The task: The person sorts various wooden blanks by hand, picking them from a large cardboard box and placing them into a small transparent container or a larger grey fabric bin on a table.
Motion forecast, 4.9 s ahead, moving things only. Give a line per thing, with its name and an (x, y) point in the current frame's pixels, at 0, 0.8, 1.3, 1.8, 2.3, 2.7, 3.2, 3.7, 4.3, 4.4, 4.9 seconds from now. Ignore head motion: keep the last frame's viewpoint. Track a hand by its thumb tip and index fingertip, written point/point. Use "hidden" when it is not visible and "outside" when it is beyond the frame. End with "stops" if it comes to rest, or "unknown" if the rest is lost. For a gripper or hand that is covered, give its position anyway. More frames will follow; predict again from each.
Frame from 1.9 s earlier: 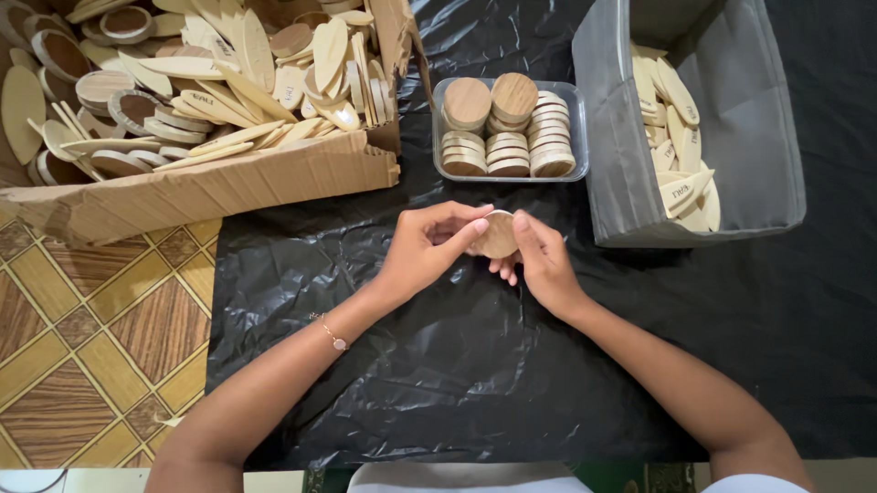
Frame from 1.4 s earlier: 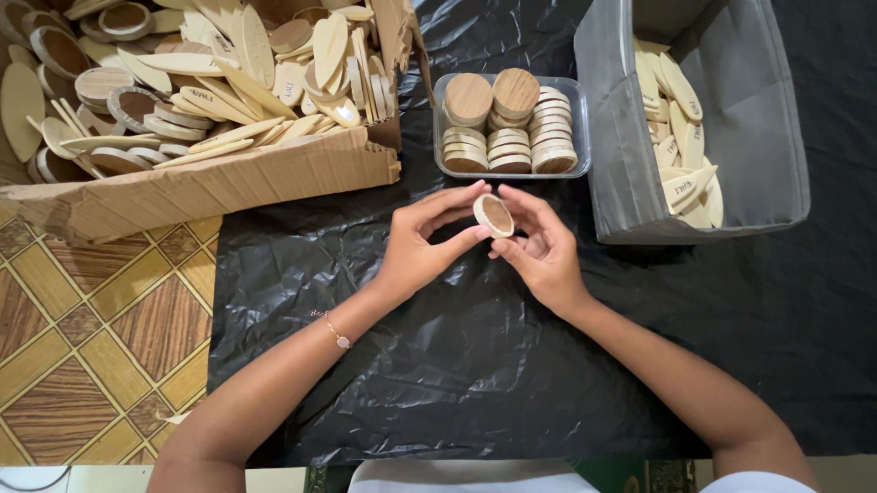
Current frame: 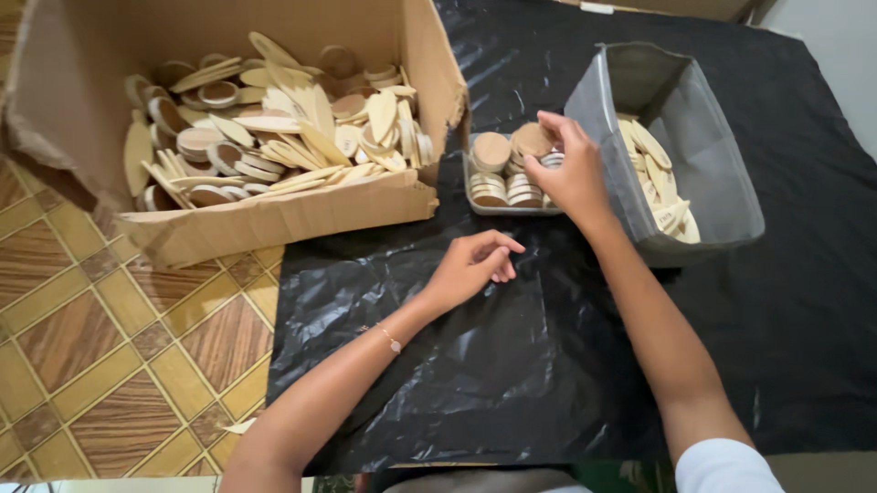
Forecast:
pale surfboard-shaped wooden blank: (382, 114) (382, 114) (382, 114) (382, 114) (382, 114) (382, 114) (382, 114) (385, 110) (363, 104) (383, 98) (522, 225)
left hand: (506, 250)/(523, 248) (506, 251)/(521, 256) (504, 251)/(521, 256) (505, 251)/(521, 256) (505, 250)/(520, 257) (508, 252)/(520, 250) (507, 247)/(521, 239) (399, 148)/(403, 131) (370, 119)/(359, 107) (387, 118)/(380, 89) (513, 231)/(510, 222)
right hand: (527, 161)/(539, 113) (515, 170)/(509, 137) (523, 172)/(510, 140) (522, 168)/(507, 137) (524, 167)/(508, 137) (497, 206)/(488, 189) (511, 239)/(492, 238) (497, 256)/(485, 261) (498, 257)/(486, 262) (499, 256)/(487, 260) (538, 222)/(520, 210)

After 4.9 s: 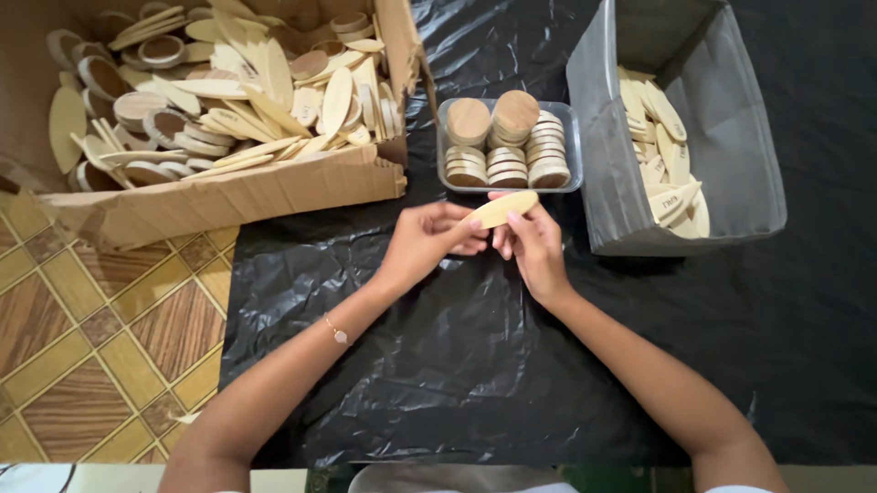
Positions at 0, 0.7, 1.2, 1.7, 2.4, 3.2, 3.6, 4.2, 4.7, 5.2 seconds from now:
pale surfboard-shaped wooden blank: (502, 210) (498, 220) (502, 226) (502, 225) (504, 228) (497, 231) (721, 94) hidden hidden hidden
pale surfboard-shaped wooden blank: (277, 111) (277, 111) (277, 111) (277, 111) (277, 111) (277, 111) (277, 111) (277, 111) (277, 111) (255, 110)
left hand: (480, 224)/(480, 211) (469, 230)/(481, 220) (471, 237)/(483, 228) (473, 237)/(484, 227) (475, 242)/(487, 235) (479, 236)/(487, 247) (471, 232)/(479, 258) (484, 255)/(488, 253) (424, 191)/(450, 190) (249, 122)/(261, 97)
right hand: (512, 212)/(494, 196) (512, 221)/(491, 201) (501, 223)/(490, 208) (507, 221)/(491, 208) (531, 204)/(492, 214) (527, 216)/(499, 208) (700, 132)/(694, 104) (492, 229)/(478, 211) (470, 243)/(456, 242) (467, 250)/(453, 256)

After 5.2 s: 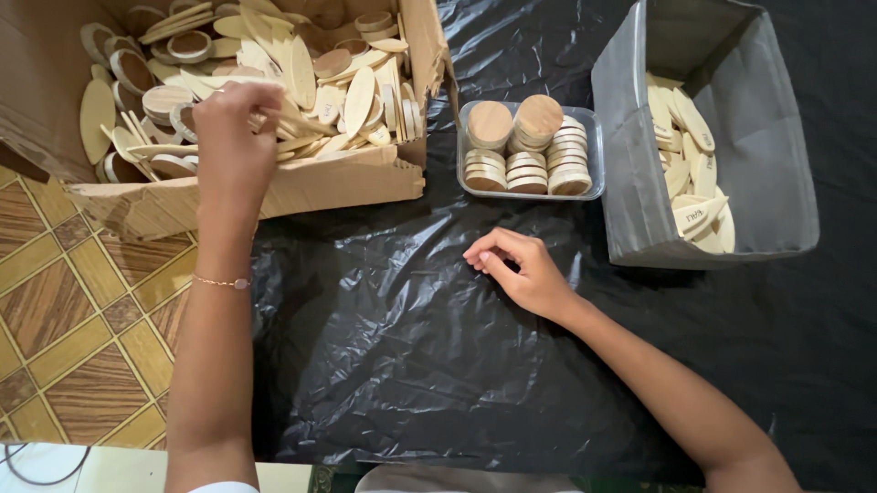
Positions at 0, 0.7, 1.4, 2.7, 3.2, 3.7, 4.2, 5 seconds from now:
pale surfboard-shaped wooden blank: (278, 105) (497, 233) (512, 223) (513, 221) (516, 226) (510, 231) (501, 226) (476, 226)
left hand: (273, 118)/(286, 94) (479, 236)/(484, 211) (477, 226)/(493, 206) (486, 231)/(490, 215) (493, 235)/(492, 230) (498, 241)/(495, 199) (482, 226)/(486, 204) (459, 198)/(485, 198)
right hand: (483, 254)/(469, 259) (512, 241)/(496, 219) (515, 221)/(505, 206) (535, 210)/(508, 206) (517, 221)/(500, 215) (521, 226)/(507, 221) (534, 209)/(501, 213) (483, 255)/(490, 281)

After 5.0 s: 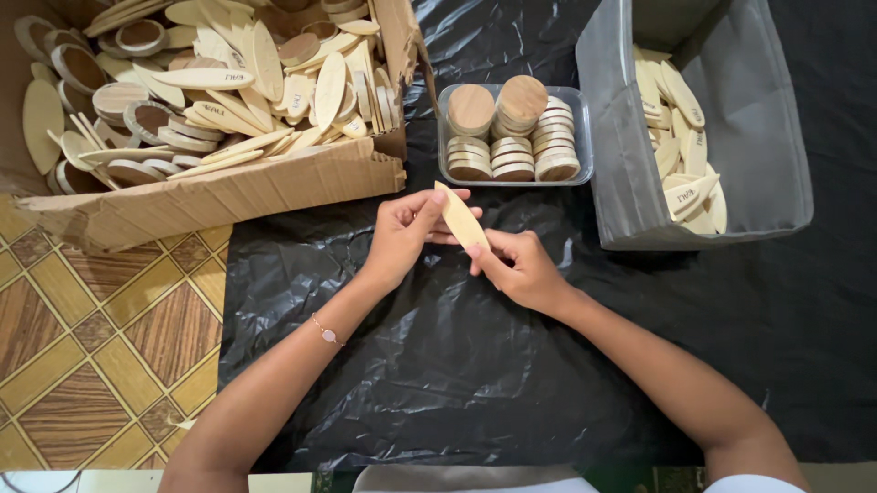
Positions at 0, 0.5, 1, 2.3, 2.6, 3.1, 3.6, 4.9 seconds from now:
pale surfboard-shaped wooden blank: (462, 219) (468, 212) (671, 156) stops
pale surfboard-shaped wooden blank: (329, 89) (329, 89) (329, 89) (338, 86) (330, 96) (346, 92) (509, 213) (497, 214)
left hand: (443, 190)/(470, 187) (442, 191)/(452, 206) (440, 190)/(458, 216) (351, 130)/(333, 144) (330, 117)/(326, 112) (331, 111)/(311, 126) (475, 226)/(484, 229) (470, 221)/(473, 202)
right hand: (471, 248)/(480, 273) (491, 232)/(500, 273) (640, 188)/(616, 184) (487, 231)/(473, 228) (487, 232)/(472, 229) (489, 232)/(475, 228) (517, 212)/(503, 212) (519, 210)/(492, 204)

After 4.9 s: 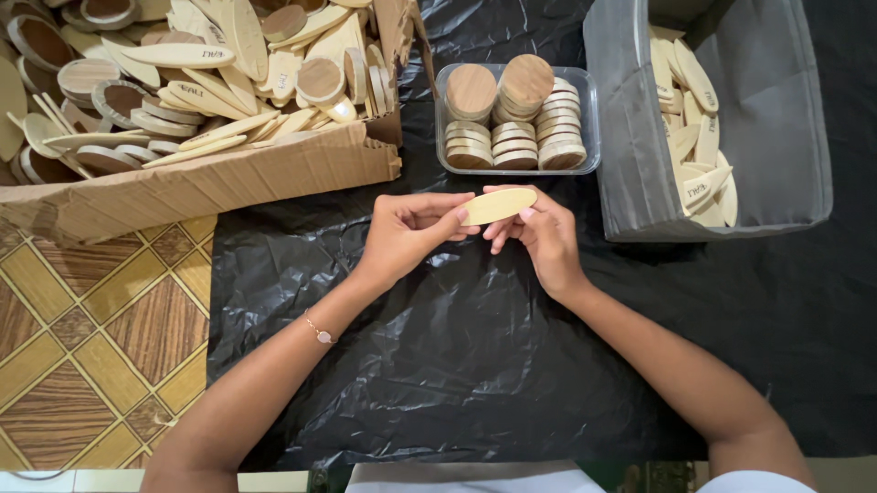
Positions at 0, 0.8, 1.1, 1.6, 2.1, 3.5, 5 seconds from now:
pale surfboard-shaped wooden blank: (496, 205) (497, 210) (499, 211) (500, 217) (493, 220) (482, 217) (494, 203)
left hand: (468, 213)/(471, 192) (470, 221)/(473, 199) (471, 225)/(474, 202) (473, 227)/(478, 204) (468, 224)/(478, 206) (473, 228)/(479, 201) (445, 211)/(473, 188)
right hand: (520, 201)/(491, 194) (514, 211)/(497, 213) (513, 210)/(500, 216) (511, 208)/(498, 217) (505, 217)/(486, 216) (506, 213)/(487, 210) (519, 201)/(500, 198)

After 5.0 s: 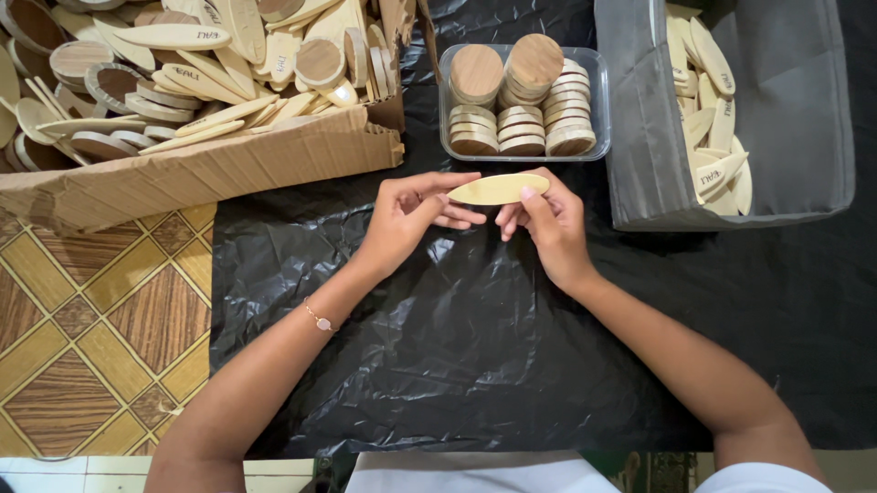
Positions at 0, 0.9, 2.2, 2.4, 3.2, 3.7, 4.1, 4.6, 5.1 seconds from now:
pale surfboard-shaped wooden blank: (499, 189) (501, 190) (501, 202) (488, 191) (463, 205) (590, 139) (707, 140) stops
left hand: (448, 197)/(477, 174) (460, 199)/(476, 173) (471, 195)/(478, 178) (462, 188)/(458, 148) (446, 175)/(448, 158) (475, 205)/(490, 213) (472, 207)/(488, 214) (486, 228)/(495, 221) (468, 181)/(471, 183)
right hand: (525, 187)/(505, 184) (525, 188)/(505, 183) (516, 198)/(500, 188) (509, 203)/(502, 178) (468, 245)/(488, 258) (546, 190)/(519, 201) (663, 149)/(621, 146) (483, 225)/(477, 211) (480, 227)/(471, 218)

